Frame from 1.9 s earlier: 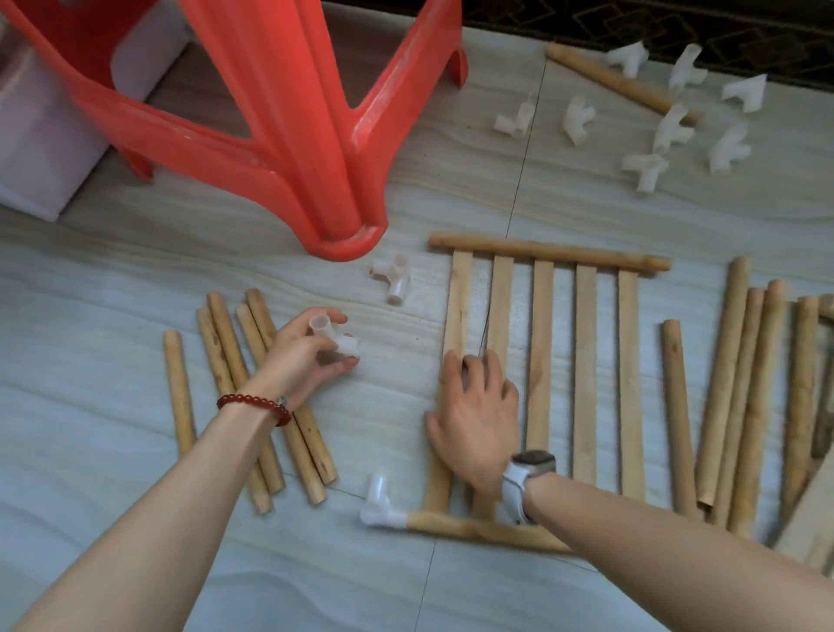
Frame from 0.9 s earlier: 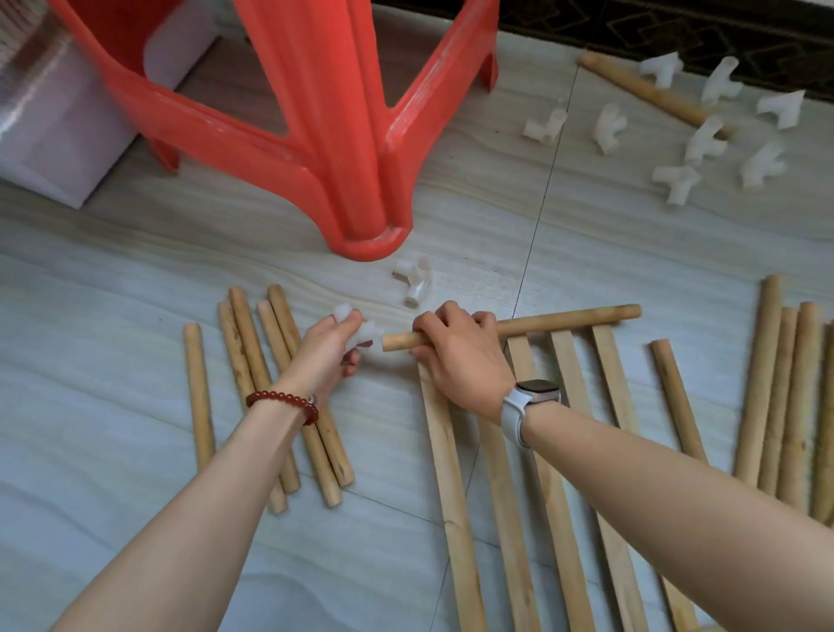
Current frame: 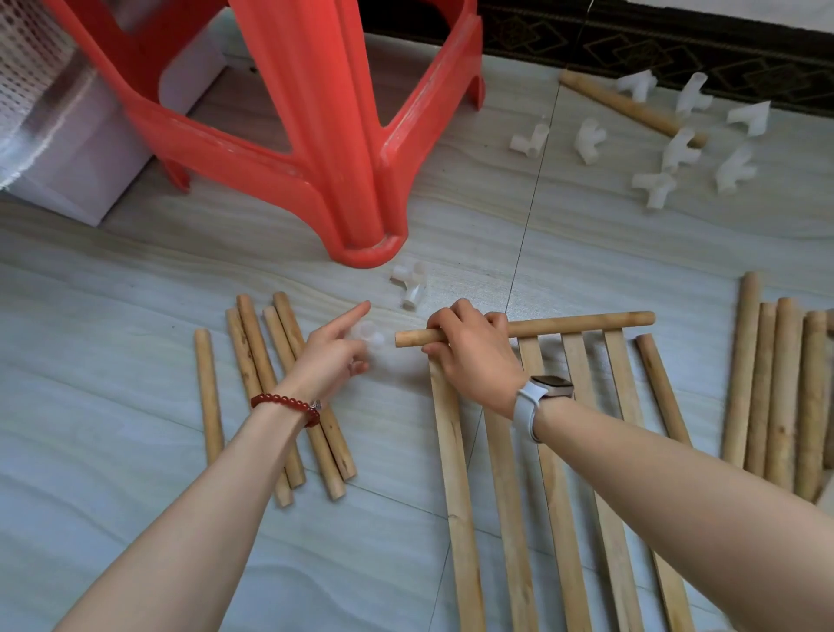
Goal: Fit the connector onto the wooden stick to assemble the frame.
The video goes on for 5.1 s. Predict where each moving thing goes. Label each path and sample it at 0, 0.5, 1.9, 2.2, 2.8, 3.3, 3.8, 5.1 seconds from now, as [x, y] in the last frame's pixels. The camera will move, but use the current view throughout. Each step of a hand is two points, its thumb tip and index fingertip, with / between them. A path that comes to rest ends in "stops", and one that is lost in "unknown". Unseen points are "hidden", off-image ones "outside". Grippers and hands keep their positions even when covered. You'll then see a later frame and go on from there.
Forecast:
slatted wooden panel: [554, 482] [559, 487] [537, 495] [527, 504] [521, 502] [522, 507] [547, 485] [552, 445]
white plastic connector: [370, 339] [381, 346] [395, 329] [385, 339] [380, 340] [382, 348] [410, 325] [469, 301]
white plastic connector: [409, 281] [409, 281] [409, 281] [409, 281] [409, 281] [409, 281] [409, 281] [649, 318]
left hand: [362, 349]/[371, 303] [387, 332]/[384, 313] [388, 292]/[395, 311] [387, 306]/[396, 319] [366, 301]/[391, 326] [366, 306]/[394, 327] [393, 307]/[399, 301] [622, 316]/[625, 256]
right hand: [426, 335]/[430, 325] [432, 334]/[434, 324] [434, 327]/[439, 326] [440, 333]/[436, 317] [449, 341]/[443, 331] [447, 348]/[446, 340] [488, 340]/[467, 299] [661, 309]/[653, 297]

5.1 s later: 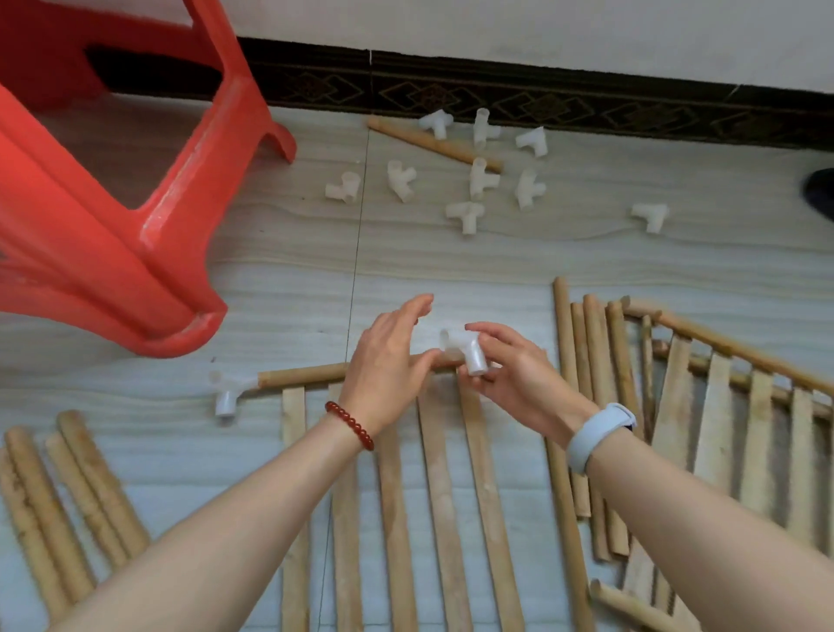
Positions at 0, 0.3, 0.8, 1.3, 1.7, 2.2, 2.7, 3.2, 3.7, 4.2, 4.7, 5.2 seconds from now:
slatted wooden panel: [395, 508] [395, 514] [383, 531] [383, 521] [383, 524] [378, 519] [383, 516] [372, 516] [389, 474] [436, 362] [381, 432] [386, 521]
white plastic connector: [231, 390] [231, 390] [231, 390] [231, 390] [231, 390] [231, 390] [231, 390] [231, 390] [216, 371] outside outside outside
white plastic connector: [467, 348] [493, 350] [439, 335] [482, 326] [509, 354] [499, 350] [496, 344] [504, 367] [545, 309] [714, 89] outside [564, 128]
left hand: [441, 352]/[429, 294] [424, 367]/[423, 345] [411, 377]/[414, 359] [412, 369]/[415, 354] [411, 370]/[413, 355] [404, 371]/[408, 357] [402, 376]/[408, 365] [405, 385]/[406, 376] [463, 330]/[435, 330] [563, 132]/[459, 153] [525, 78]/[431, 170] [461, 215]/[420, 260]
right hand: [474, 337]/[463, 327] [515, 350]/[513, 343] [445, 344]/[438, 307] [484, 316]/[487, 307] [522, 343]/[519, 335] [501, 343]/[498, 332] [498, 336]/[495, 326] [523, 333]/[501, 339] [527, 263]/[514, 293] outside/[663, 50] outside [558, 98]/[519, 116]

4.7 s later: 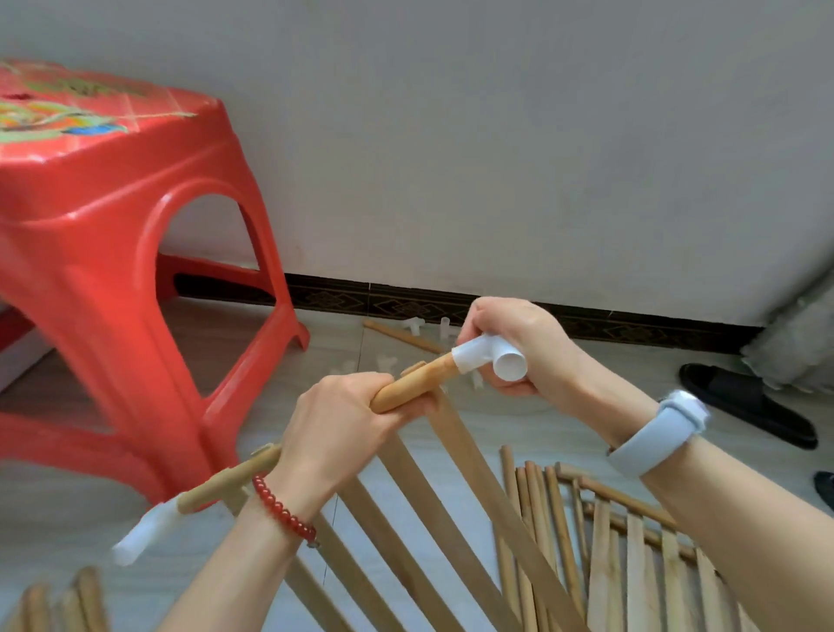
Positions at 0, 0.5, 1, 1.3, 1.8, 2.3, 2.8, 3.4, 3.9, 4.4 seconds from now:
slatted wooden panel: [384, 534] [388, 603] [346, 606] [335, 628] outside [324, 618] [317, 588] [311, 606] [314, 584] [324, 593]
white plastic connector: [147, 532] [133, 587] [136, 560] [159, 533] stops
white plastic connector: [491, 354] [471, 383] [411, 413] [391, 431] stops
white plastic connector: [433, 394] [433, 394] [433, 394] [433, 394] [418, 425] [489, 544] outside outside outside hidden
left hand: [436, 399]/[405, 412] [419, 429]/[398, 450] [362, 438]/[354, 443] [353, 456]/[348, 436] [356, 462]/[344, 447] [353, 469]/[334, 439] outside outside outside outside
right hand: [473, 335]/[467, 353] [463, 376]/[444, 389] [429, 447]/[412, 443] [444, 424]/[443, 401] [434, 439]/[420, 415] [481, 540]/[479, 537] [488, 617]/[489, 630] [476, 589]/outside [477, 605]/outside [446, 597]/[453, 595]

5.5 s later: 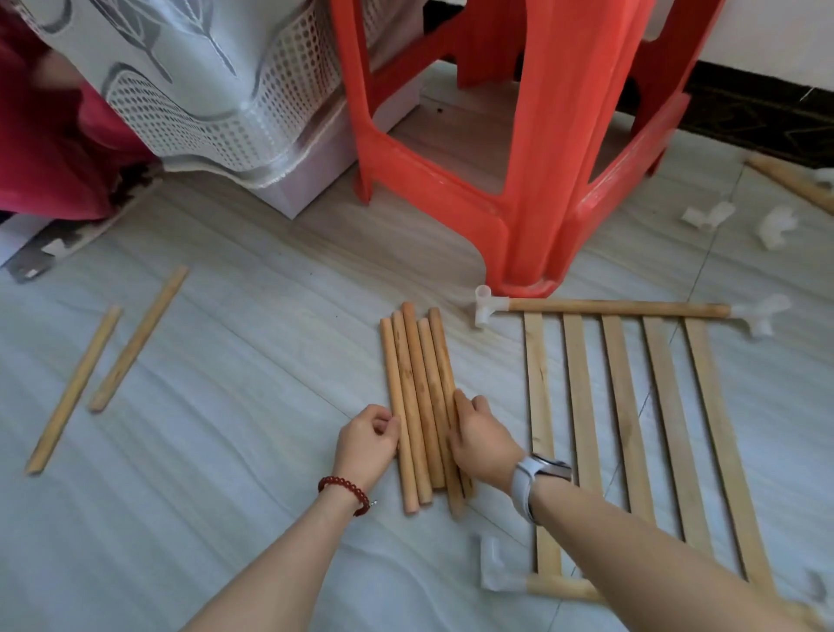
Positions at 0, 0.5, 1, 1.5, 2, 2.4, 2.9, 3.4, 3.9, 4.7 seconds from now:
slatted wooden panel: [628, 437] [628, 437] [628, 437] [628, 437] [628, 437] [628, 437] [628, 437] [628, 437] [628, 437] [561, 450]
long wooden stick: outside outside outside outside outside outside outside outside outside [772, 507]
bunch of short wooden sticks: [425, 404] [444, 408] [448, 391] [448, 391] [448, 391] [448, 391] [448, 391] [446, 402] [577, 485] [577, 485]
pair of wooden sticks: [107, 362] [107, 362] [89, 350] [158, 336] [383, 403] [391, 403] [397, 405] [391, 420] [415, 404] hidden
left hand: [395, 417]/[396, 422] [357, 380]/[348, 366] [144, 361]/[78, 343] [185, 368]/[166, 364] [397, 405]/[385, 387] [406, 381]/[394, 338] [408, 410]/[403, 373] [442, 424]/[439, 406] [703, 484]/[713, 445] [691, 344]/[692, 299]
right hand: [454, 428]/[451, 408] [447, 403]/[452, 365] [295, 418]/[295, 344] [287, 388]/[297, 351] [482, 383]/[477, 367] [485, 404]/[474, 384] [485, 418]/[480, 400] [517, 424]/[502, 407] outside [811, 433]/[796, 441]

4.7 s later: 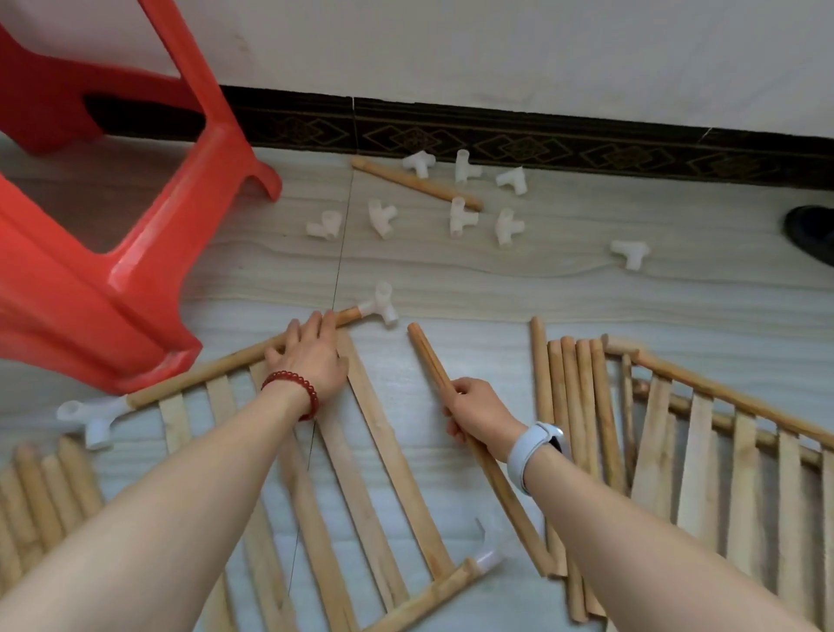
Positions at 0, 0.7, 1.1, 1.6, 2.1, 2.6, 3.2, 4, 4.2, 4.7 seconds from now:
slatted wooden panel: [306, 502] [370, 406] [314, 324] [302, 402] [300, 418] [302, 435] [310, 435] [343, 442] [328, 439] [280, 324]
white plastic connector: [94, 417] [5, 392] outside hidden hidden hidden hidden hidden hidden hidden
white plastic connector: [379, 305] [376, 83] [71, 42] outside outside outside outside [19, 192] outside outside
white plastic connector: [493, 547] [595, 491] hidden hidden hidden hidden hidden hidden hidden hidden
long wooden stick: [480, 447] [502, 302] [241, 74] [323, 170] [291, 191] [285, 239] [259, 250] [339, 263] [274, 245] [164, 106]
left hand: [339, 353]/[329, 309] [318, 137]/[325, 113] [83, 151]/[77, 88] outside outside outside outside outside outside outside
right hand: [443, 389]/[438, 401] [454, 208]/[436, 217] [214, 59]/[204, 28] [246, 158]/[204, 143] [231, 188]/[199, 207] [189, 200]/[162, 245] [173, 228]/[217, 227] [169, 203]/[208, 214] [203, 183]/[213, 170] [550, 96]/[541, 78]

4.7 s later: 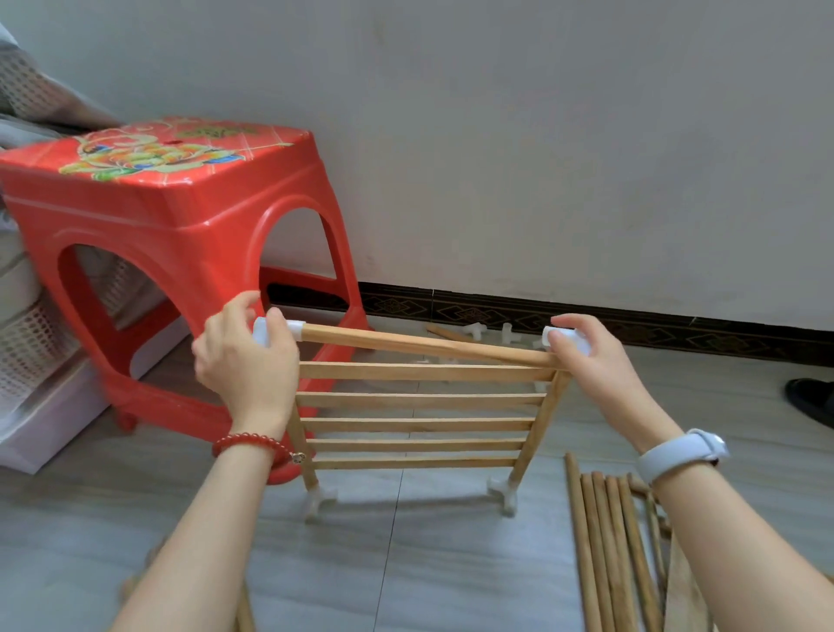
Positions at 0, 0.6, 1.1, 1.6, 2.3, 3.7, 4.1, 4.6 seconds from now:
slatted wooden panel: [420, 424] [419, 424] [403, 427] [407, 433] [408, 431] [412, 426] [409, 424] [469, 371]
white plastic connector: [276, 331] [263, 331] [260, 326] [258, 329] [270, 318] [250, 330] [240, 327] [268, 374]
white plastic connector: [567, 340] [572, 348] [562, 349] [580, 370] [579, 365] [584, 338] [582, 319] [488, 156]
long wooden stick: [427, 347] [426, 353] [421, 357] [422, 370] [419, 363] [396, 335] [381, 322] [355, 281]
left hand: [274, 313]/[265, 299] [498, 369]/[488, 370] [488, 382]/[470, 373] [458, 401]/[475, 408] [466, 387]/[479, 397] [501, 345]/[503, 334] [486, 315]/[489, 303] [420, 250]/[439, 234]
right hand: [548, 330]/[544, 320] [533, 343]/[537, 354] [541, 321]/[536, 341] [553, 320]/[555, 375] [544, 379]/[558, 354] [575, 323]/[551, 326] [547, 369]/[536, 345] [507, 244]/[487, 229]

